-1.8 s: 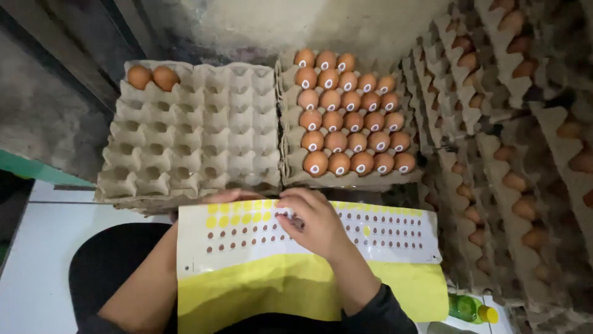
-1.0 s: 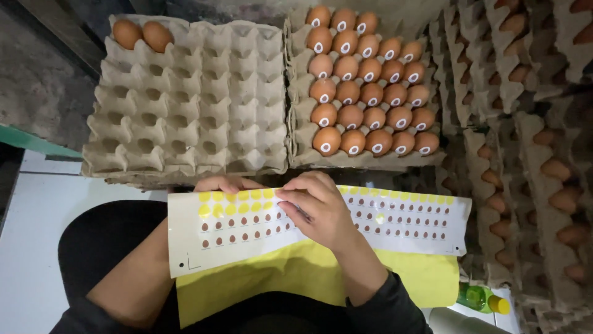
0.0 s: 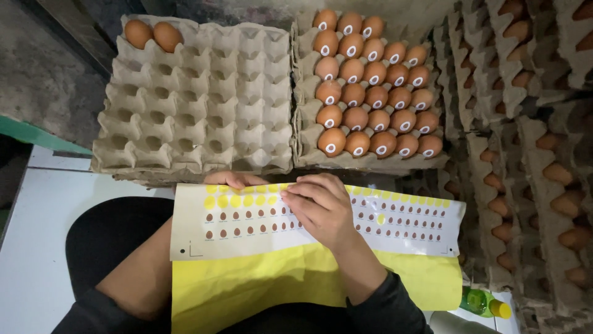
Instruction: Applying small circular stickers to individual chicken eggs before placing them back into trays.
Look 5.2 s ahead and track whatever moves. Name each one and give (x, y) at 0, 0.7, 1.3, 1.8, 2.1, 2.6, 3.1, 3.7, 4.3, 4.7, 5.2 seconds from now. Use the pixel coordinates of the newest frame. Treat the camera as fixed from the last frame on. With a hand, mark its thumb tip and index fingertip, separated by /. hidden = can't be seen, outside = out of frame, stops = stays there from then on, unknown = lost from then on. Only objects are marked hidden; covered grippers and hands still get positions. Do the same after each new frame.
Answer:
brown egg: (168, 36) (168, 36) (168, 36) (168, 36) (168, 36) (168, 36) (168, 36) (168, 36) (169, 20) (160, 48) (263, 183)
white sticker sheet with yellow dots: (318, 218) (318, 218) (324, 218) (323, 217) (323, 217) (321, 218) (332, 206) stops
small round white sticker: hidden (284, 198) (285, 200) (284, 199) (284, 199) (304, 200) hidden hidden hidden hidden (291, 166)
left hand: (241, 183)/(269, 196) (244, 191)/(277, 189) (245, 182)/(277, 170) (246, 184)/(277, 170) (242, 184)/(275, 171) (241, 181)/(276, 169) (208, 153)/(255, 158) (148, 40)/(150, 4) (164, 38)/(168, 6) (159, 60)/(144, 30) (253, 172)/(265, 167)
right hand: (285, 194)/(282, 196) (286, 197)/(287, 191) (288, 197)/(287, 197) (289, 195)/(287, 200) (290, 194)/(289, 201) (303, 204)/(304, 198) (284, 202)/(299, 164) (293, 193)/(303, 157) (293, 189)/(302, 159) (292, 192)/(300, 159) (299, 189)/(300, 169)

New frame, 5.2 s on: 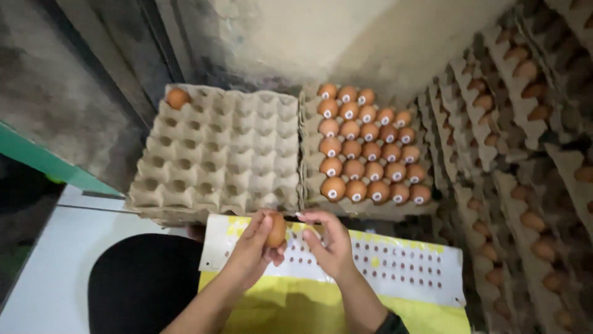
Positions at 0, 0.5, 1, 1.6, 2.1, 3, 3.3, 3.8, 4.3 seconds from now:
brown egg: (274, 229) (286, 239) stops
small round white sticker: (299, 214) (297, 244) (295, 243) (294, 240) stops
left hand: (267, 218)/(278, 215) (279, 228)/(288, 220) (283, 231)/(290, 224) (283, 232)/(289, 223) (284, 234)/(289, 223) (292, 249)/(290, 225) stops
right hand: (306, 235)/(307, 217) (298, 238)/(301, 239) (298, 238)/(299, 239) (296, 236)/(297, 237) (296, 237)/(297, 236) (300, 236)/(296, 235) (299, 236)/(295, 235) (301, 234)/(295, 227) (297, 236)/(295, 225)

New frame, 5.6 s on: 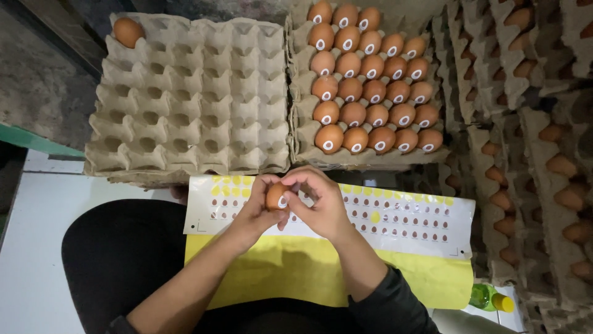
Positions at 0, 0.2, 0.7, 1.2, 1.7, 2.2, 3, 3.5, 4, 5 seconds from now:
right hand: (284, 195)/(284, 183) (280, 202)/(282, 183) (283, 197)/(284, 184) (282, 196)/(283, 184) (278, 206)/(281, 183) (285, 196)/(282, 182) (282, 198)/(283, 183) (279, 207)/(281, 183) stops

